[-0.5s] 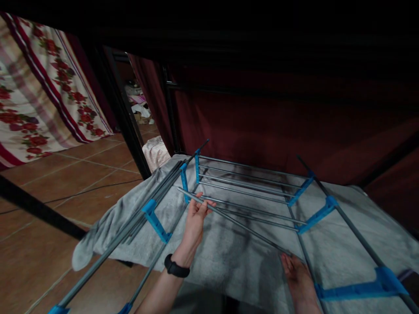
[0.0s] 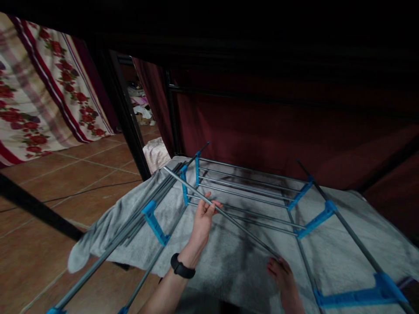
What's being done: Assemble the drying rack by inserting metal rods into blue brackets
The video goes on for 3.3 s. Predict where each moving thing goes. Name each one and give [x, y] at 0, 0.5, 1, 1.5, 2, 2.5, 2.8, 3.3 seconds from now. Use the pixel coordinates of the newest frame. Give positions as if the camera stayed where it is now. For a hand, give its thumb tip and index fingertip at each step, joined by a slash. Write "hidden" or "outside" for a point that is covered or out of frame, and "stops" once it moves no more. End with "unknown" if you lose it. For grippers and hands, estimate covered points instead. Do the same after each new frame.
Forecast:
gray metal rod: [220, 211] [207, 186] [239, 183] [233, 219] [225, 230] [231, 224] [230, 222] [237, 230]
left hand: [215, 203]/[210, 195] [224, 208]/[221, 198] [221, 211]/[222, 207] [220, 226]/[225, 222] [222, 232]/[227, 229] [198, 218]/[199, 217] [189, 211]/[188, 208] [187, 213]/[184, 208]
right hand: [273, 260]/[278, 260] [245, 258]/[245, 256] [258, 249]/[256, 247] [280, 237]/[280, 233] [296, 231]/[300, 232] [304, 235]/[314, 237] [307, 240]/[317, 244] [303, 250]/[313, 253]

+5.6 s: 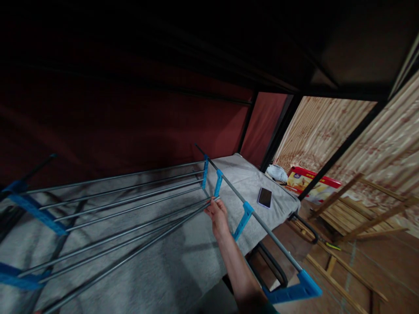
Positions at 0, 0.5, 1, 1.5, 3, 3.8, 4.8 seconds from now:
gray metal rod: [151, 243] [145, 245] [141, 249] [122, 241] [143, 246] [135, 256] [161, 253]
right hand: [213, 201]/[213, 203] [209, 197]/[211, 201] [213, 209]/[217, 208] [209, 228]/[212, 227] [204, 201]/[204, 200] [210, 212]/[213, 217] [212, 224]/[213, 223]

